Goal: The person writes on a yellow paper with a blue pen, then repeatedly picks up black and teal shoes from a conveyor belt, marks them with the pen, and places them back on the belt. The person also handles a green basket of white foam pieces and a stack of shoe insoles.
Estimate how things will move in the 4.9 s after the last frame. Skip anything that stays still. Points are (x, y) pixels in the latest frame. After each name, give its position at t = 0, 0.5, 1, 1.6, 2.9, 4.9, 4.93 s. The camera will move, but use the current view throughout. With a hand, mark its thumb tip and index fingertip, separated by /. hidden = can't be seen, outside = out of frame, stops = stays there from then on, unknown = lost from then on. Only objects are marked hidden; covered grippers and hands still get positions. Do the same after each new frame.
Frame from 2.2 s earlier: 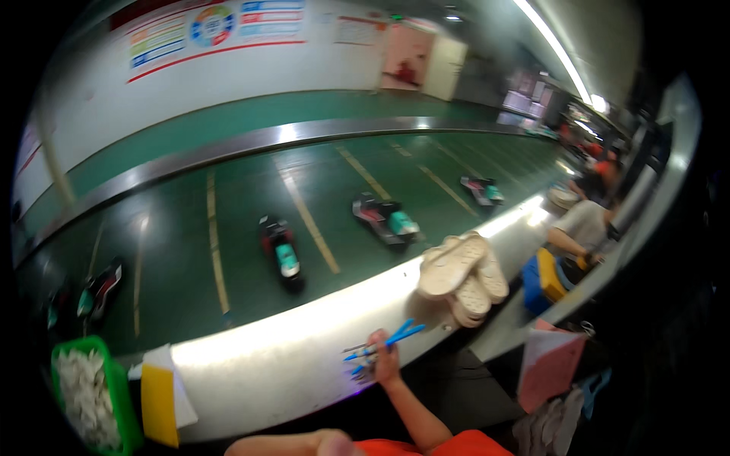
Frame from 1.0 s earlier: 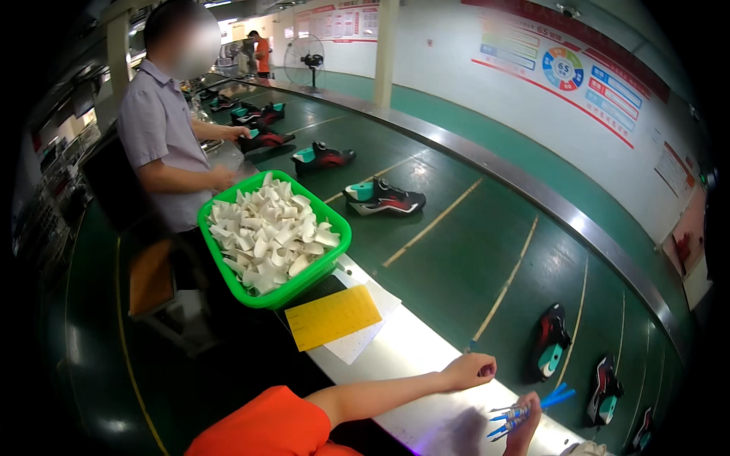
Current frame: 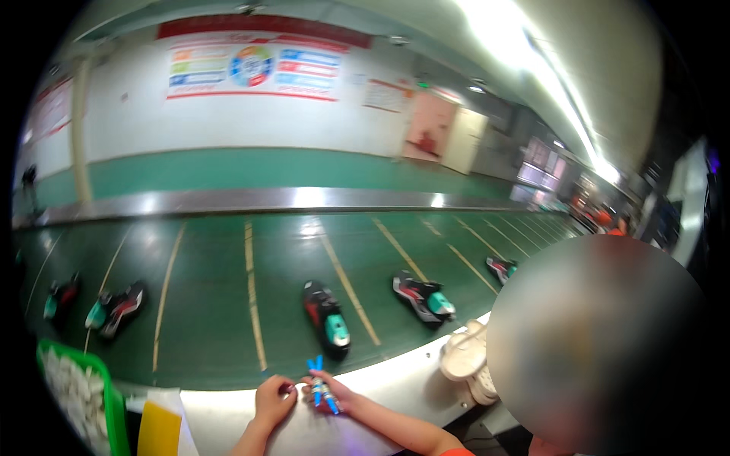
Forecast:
left hand: (294, 391)/(292, 387) (309, 393)/(305, 390) (306, 392)/(305, 389) (306, 397)/(300, 396) (296, 398)/(290, 397) (133, 323)/(102, 326) (133, 324)/(102, 322)

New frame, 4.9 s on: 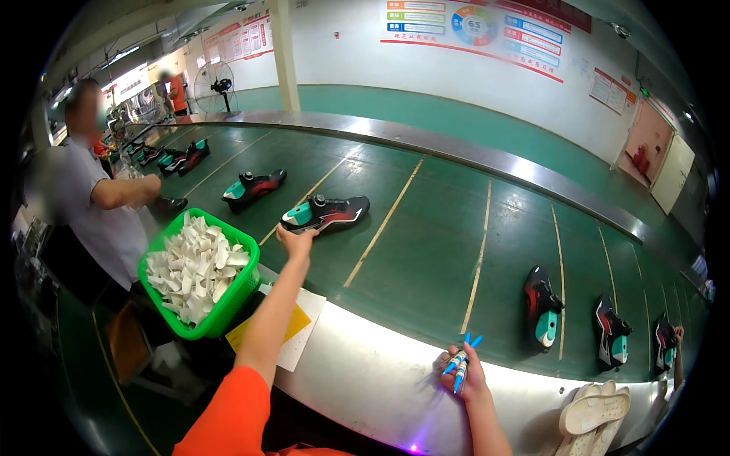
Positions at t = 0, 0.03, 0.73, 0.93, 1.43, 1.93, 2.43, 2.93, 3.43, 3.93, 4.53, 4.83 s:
bundle of blue pens and tools: (461, 361) (460, 361) (464, 357) (477, 353) (481, 344) (478, 337) (480, 344) outside outside outside outside outside
black and teal shoe: (326, 214) (326, 214) (353, 237) (377, 321) (406, 365) (398, 372) (372, 455) (402, 421) (405, 417) (406, 417) (407, 420) (395, 396)
left hand: (315, 231)/(277, 223) (315, 231)/(279, 220) (340, 260)/(331, 247) (349, 352)/(341, 326) (384, 376)/(372, 317) (433, 336)/(427, 317) outside/(405, 443) (428, 429)/(436, 401) (425, 426)/(433, 394) (425, 426)/(434, 396) (422, 427)/(435, 397) (424, 384)/(421, 351)
right hand: (465, 342)/(456, 353) (465, 342)/(456, 353) (470, 336)/(460, 346) (486, 336)/(474, 344) (491, 335)/(484, 334) (473, 336)/(478, 326) (479, 342)/(485, 334) outside outside outside (467, 449)/outside (513, 453)/(521, 446)

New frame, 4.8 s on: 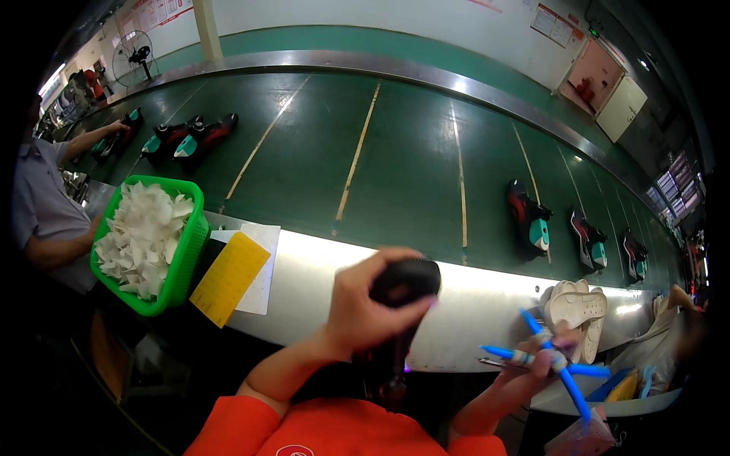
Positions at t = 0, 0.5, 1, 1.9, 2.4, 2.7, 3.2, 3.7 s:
bundle of blue pens and tools: (545, 360) (499, 372) (499, 381) (512, 406) (510, 405) (511, 405) (523, 408) (535, 411)
black and teal shoe: (397, 319) (373, 330) (367, 326) (413, 361) (420, 359) (419, 358) (429, 359) hidden
left hand: (429, 296)/(417, 257) (381, 289)/(356, 250) (362, 387)/(368, 402) (422, 398)/(443, 340) (431, 399)/(451, 338) (430, 399)/(451, 335) (441, 401)/(462, 339) unknown
right hand: (554, 348)/(551, 342) (519, 355)/(495, 362) (524, 365)/(498, 371) (520, 410)/(500, 395) (522, 406)/(502, 395) (521, 406)/(503, 395) (533, 410)/(514, 399) (544, 414)/(528, 402)

